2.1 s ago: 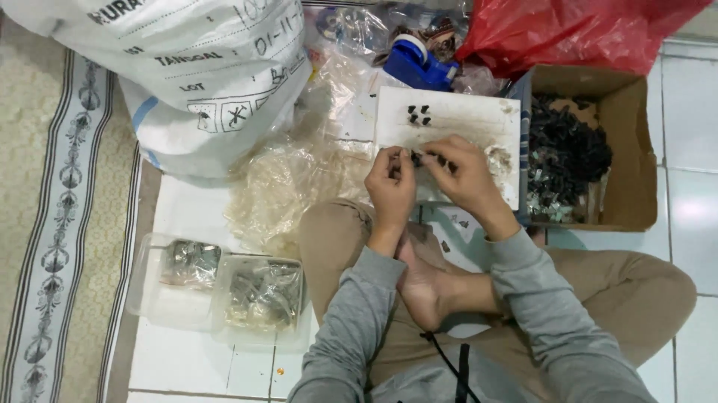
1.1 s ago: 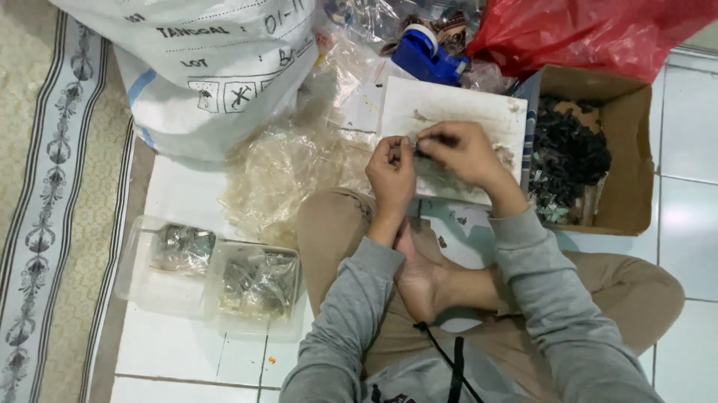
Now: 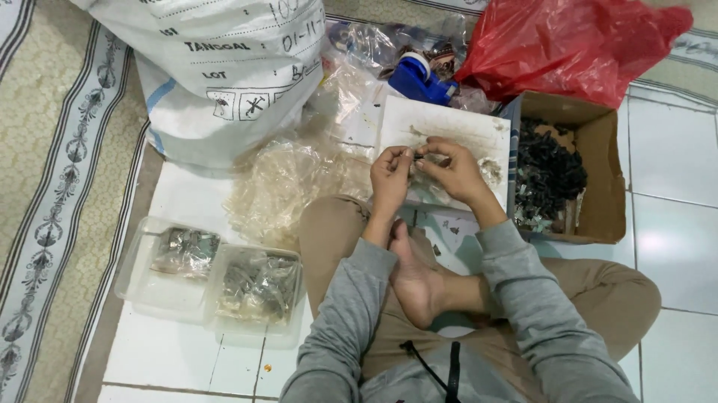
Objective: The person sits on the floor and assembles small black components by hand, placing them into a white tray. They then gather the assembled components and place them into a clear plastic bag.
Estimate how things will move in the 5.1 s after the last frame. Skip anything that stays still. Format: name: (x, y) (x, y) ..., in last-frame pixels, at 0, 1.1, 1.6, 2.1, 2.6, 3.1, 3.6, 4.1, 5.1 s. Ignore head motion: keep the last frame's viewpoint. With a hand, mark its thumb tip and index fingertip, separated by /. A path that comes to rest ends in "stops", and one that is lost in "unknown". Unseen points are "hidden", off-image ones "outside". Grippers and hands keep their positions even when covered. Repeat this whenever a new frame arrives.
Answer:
clear plastic bag of black parts: (427, 180) (464, 185) (468, 166) (453, 149) stops
left hand: (407, 152)/(412, 154) (460, 171)/(456, 164) (483, 128)/(473, 116) (450, 191)/(451, 176) (445, 140)/(432, 120) (455, 203)/(453, 186) (438, 207)/(450, 187) (436, 206)/(441, 202) (445, 190)/(445, 184)
right hand: (419, 164)/(418, 151) (472, 169)/(468, 168) (483, 130)/(487, 128) (460, 189)/(460, 174) (467, 195)/(461, 179) (464, 201)/(461, 186) (463, 203)/(454, 190) (464, 213)/(459, 202) (463, 188)/(462, 186)

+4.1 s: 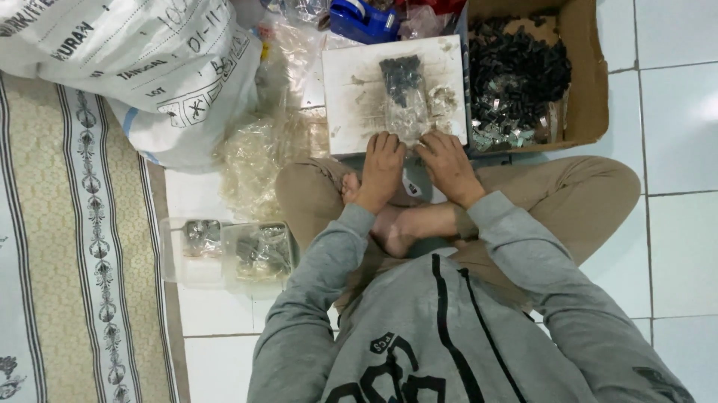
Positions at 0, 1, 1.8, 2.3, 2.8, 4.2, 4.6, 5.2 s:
strip of clear tape: hidden hidden hidden hidden (366, 10) (398, 19) (388, 18) (419, 109)
left hand: (399, 154)/(401, 149) (398, 137)/(399, 130) (416, 144)/(407, 121) (427, 148)/(410, 123) (428, 147)/(409, 120) (425, 152)/(410, 120) (425, 151)/(417, 120) (422, 147)/(412, 123)
right hand: (424, 156)/(416, 147) (418, 130)/(418, 128) (422, 103)/(425, 86) (383, 17)/(379, 5) (370, 22)/(364, 12) (400, 28)/outside (392, 27)/outside (416, 112)/(431, 86)

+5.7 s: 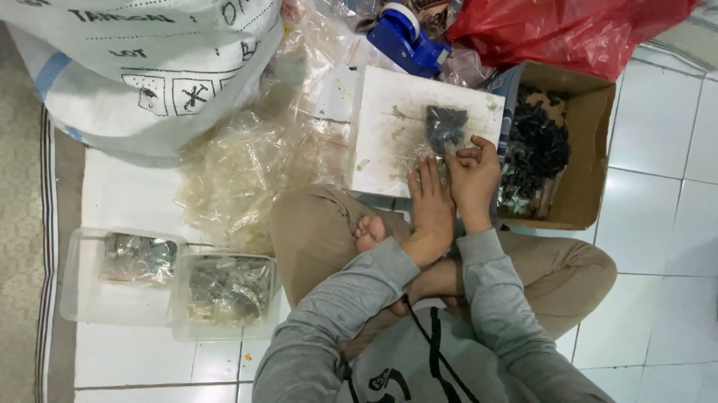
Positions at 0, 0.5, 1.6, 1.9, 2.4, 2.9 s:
strip of clear tape: (452, 153) (454, 152) (456, 168) (455, 170) (451, 169) (447, 168)
left hand: (448, 194)/(443, 170) (448, 198)/(446, 172) (447, 173)/(455, 164) (448, 176)/(456, 170) (452, 170)/(451, 170) (443, 166)/(446, 168)
right hand: (450, 157)/(474, 139) (449, 157)/(469, 142) (456, 179)/(468, 144) (461, 180)/(473, 142) (467, 189)/(499, 143) (457, 195)/(491, 150)

